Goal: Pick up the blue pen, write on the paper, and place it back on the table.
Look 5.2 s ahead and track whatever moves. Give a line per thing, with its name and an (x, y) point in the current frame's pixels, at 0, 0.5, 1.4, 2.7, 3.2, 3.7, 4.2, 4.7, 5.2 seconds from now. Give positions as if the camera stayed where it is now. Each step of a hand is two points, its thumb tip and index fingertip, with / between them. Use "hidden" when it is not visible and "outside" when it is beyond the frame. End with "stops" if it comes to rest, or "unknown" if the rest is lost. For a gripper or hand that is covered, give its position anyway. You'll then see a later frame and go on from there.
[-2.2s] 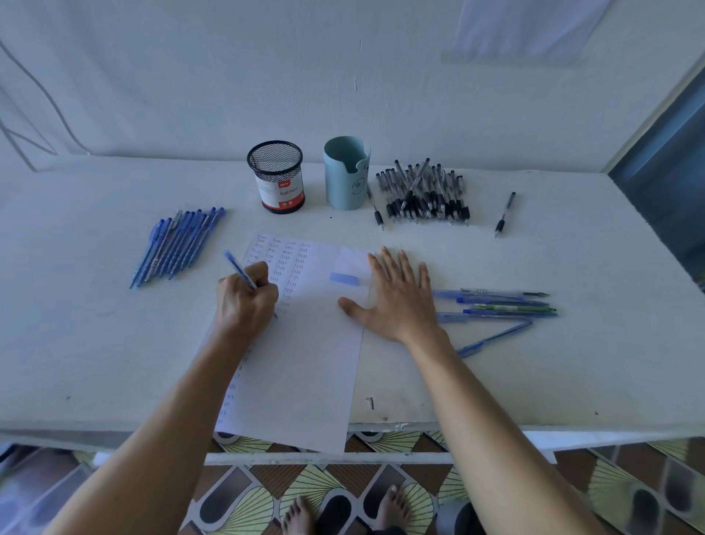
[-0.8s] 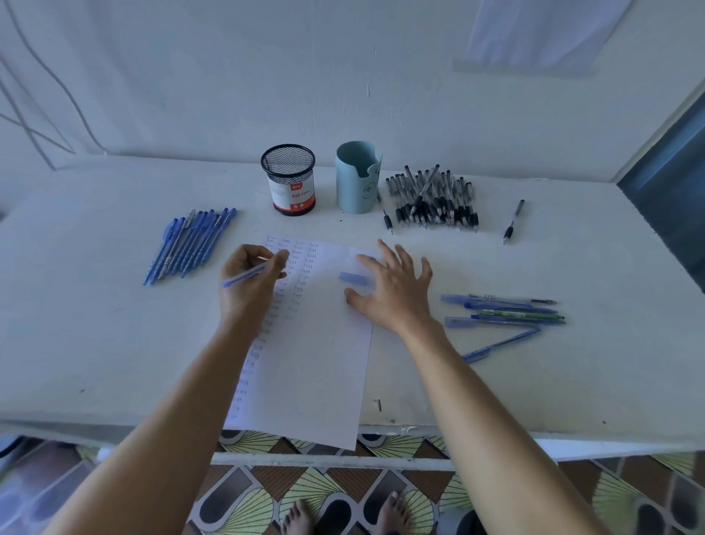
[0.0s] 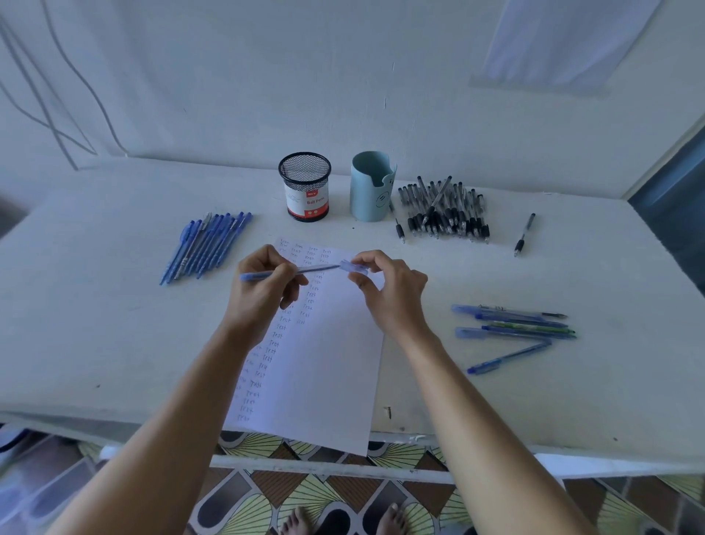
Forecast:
light blue ballpoint pen: (292, 271) (290, 279) (158, 250) (173, 254) stops
translucent blue pen cap: (354, 267) (332, 274) (170, 230) (185, 231) stops
light blue ballpoint pen: (500, 312) (500, 312) (500, 312) (472, 295) (360, 288) (333, 307) (327, 307) (303, 259) (289, 260)
translucent blue pen cap: (465, 309) (465, 309) (465, 309) (457, 292) (358, 238) (338, 276) (307, 281) (334, 276) (319, 268)
left hand: (291, 273)/(285, 279) (294, 275)/(292, 287) (154, 255)/(172, 261) (323, 284)/(307, 255) (322, 285)/(307, 256) (317, 284)/(311, 257) (318, 304)/(327, 297) (314, 258)/(312, 252) (293, 249)/(309, 267)
right hand: (352, 272)/(351, 263) (330, 281)/(327, 271) (330, 278)/(331, 269) (461, 292)/(452, 289) (354, 246)/(352, 236) (364, 269)/(362, 262) (368, 281)/(365, 260) (319, 278)/(321, 265) (317, 271)/(325, 275)

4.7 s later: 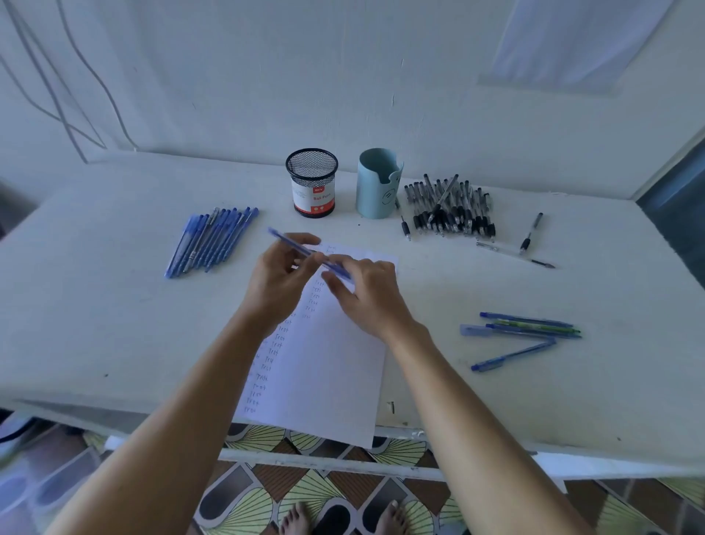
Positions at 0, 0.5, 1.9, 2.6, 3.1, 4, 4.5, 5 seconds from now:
light blue ballpoint pen: (310, 254) (295, 255) (271, 274) (273, 291) (275, 292) (279, 293) (269, 269) (298, 274)
translucent blue pen cap: (339, 271) (325, 264) (392, 280) (403, 279) stops
white sheet of paper with writing: (317, 333) (317, 333) (317, 333) (317, 333) (317, 333) (317, 333) (319, 318) (325, 317)
left hand: (321, 253)/(319, 247) (300, 244)/(314, 262) (302, 268)/(296, 269) (287, 305)/(277, 301) (288, 306)/(277, 301) (292, 305)/(282, 301) (299, 260)/(293, 259) (306, 272)/(317, 271)
right hand: (325, 273)/(327, 260) (322, 266)/(331, 270) (388, 285)/(391, 268) (335, 313)/(333, 299) (332, 312)/(333, 281) (330, 308)/(333, 281) (333, 294)/(335, 269) (396, 278)/(394, 271)

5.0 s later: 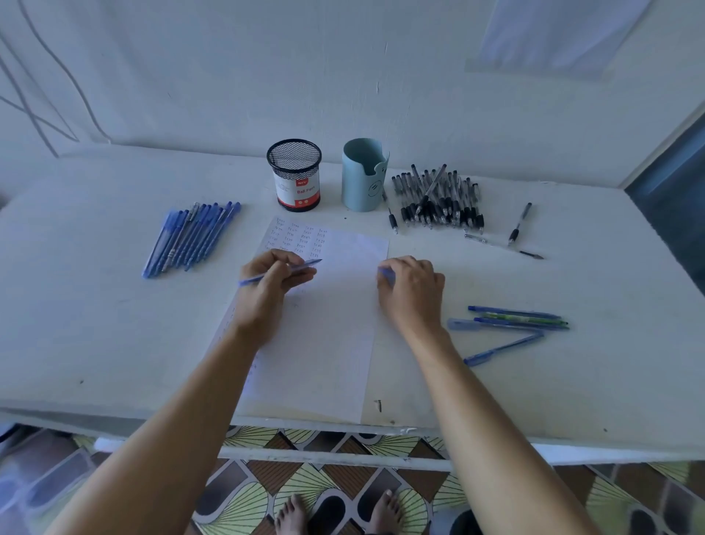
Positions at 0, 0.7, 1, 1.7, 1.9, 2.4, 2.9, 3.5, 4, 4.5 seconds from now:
light blue ballpoint pen: (281, 271) (304, 273) (302, 269) (218, 232) (226, 253) (226, 250) stops
translucent blue pen cap: (386, 272) (348, 272) (334, 271) (237, 207) (244, 229) stops
white pen with dark grip: (504, 247) (504, 247) (504, 247) (504, 247) (504, 247) (504, 247) (504, 247) (473, 244) (346, 295) (332, 290)
left hand: (289, 269)/(300, 268) (309, 270)/(309, 275) (313, 264)/(310, 274) (216, 243)/(216, 234) (230, 252)/(221, 254) (242, 241)/(236, 242) (332, 268)/(329, 243) (335, 270)/(330, 247) (296, 264)/(311, 248) (342, 282)/(318, 295)
right hand: (383, 272)/(381, 265) (343, 277)/(338, 267) (337, 274)/(331, 268) (343, 280)/(343, 255) (342, 282)/(343, 257) (334, 285)/(349, 257) (386, 264)/(384, 247) (485, 253)/(474, 241) (341, 272)/(350, 256) (368, 274)/(373, 247)

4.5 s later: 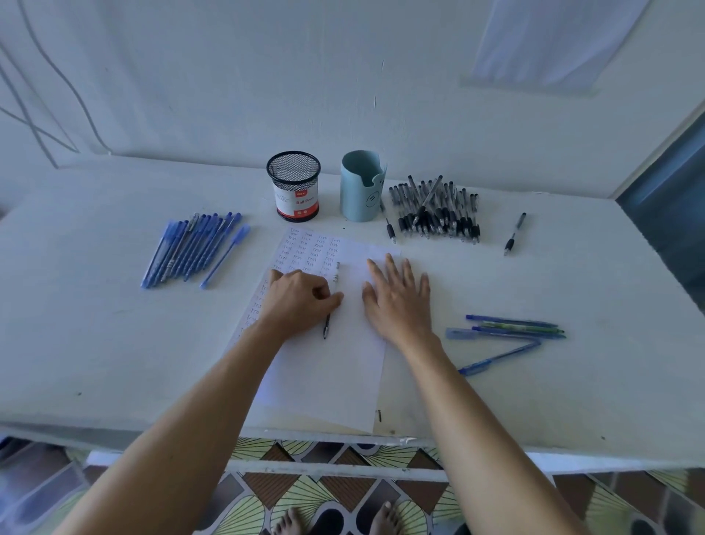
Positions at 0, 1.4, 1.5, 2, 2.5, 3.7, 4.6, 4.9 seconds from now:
white pen with dark grip: (332, 300) (275, 277) (274, 278) (279, 279) (281, 280) outside outside hidden
left hand: (340, 292)/(317, 305) (281, 293)/(275, 287) (281, 294)/(275, 286) (285, 295)/(279, 287) (289, 295)/(284, 290) outside outside outside
right hand: (367, 283)/(372, 257) (367, 280)/(375, 254) (364, 283)/(375, 254) (354, 291)/(372, 269) (343, 298)/(365, 269) outside/(699, 514) outside outside

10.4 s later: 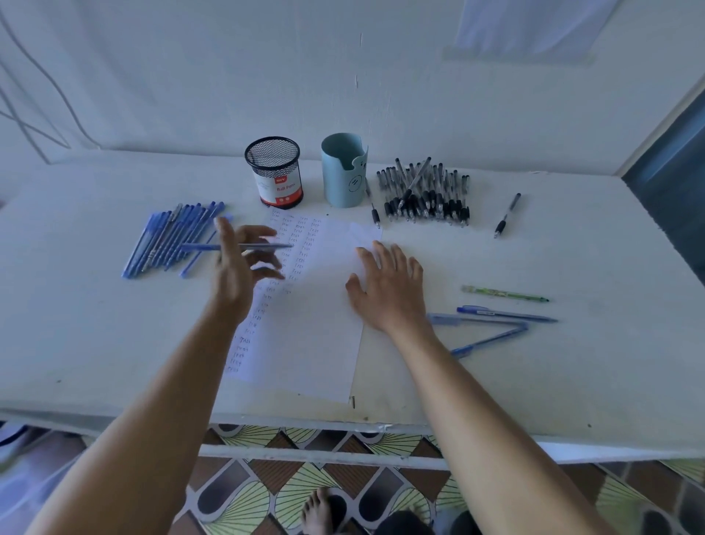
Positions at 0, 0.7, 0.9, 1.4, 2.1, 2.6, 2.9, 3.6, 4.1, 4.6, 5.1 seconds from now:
blue retractable pen: (237, 247) (245, 265) (247, 265) (249, 265) (255, 267) (241, 263) (226, 253) (222, 219) (216, 242) stops
green pen: (506, 293) (506, 293) (506, 293) (506, 293) (506, 293) (506, 293) (506, 293) (506, 293) (506, 293) (479, 278) (327, 295)
left hand: (225, 217)/(276, 240) (265, 281)/(247, 279) (261, 282)/(245, 276) (265, 281)/(248, 276) (271, 282)/(254, 275) (237, 230)/(251, 235) (235, 236)/(230, 225) (229, 229)/(217, 222) (316, 272)/(309, 247) (317, 270)/(310, 245) (277, 264)/(282, 236)
right hand: (355, 275)/(363, 248) (347, 276)/(362, 242) (347, 275)/(362, 242) (347, 275)/(362, 242) (347, 275)/(362, 242) (346, 276)/(363, 242) (347, 275)/(362, 241) (346, 276)/(362, 243) (367, 265)/(367, 246) (478, 282)/(467, 280) (321, 270)/(327, 263)

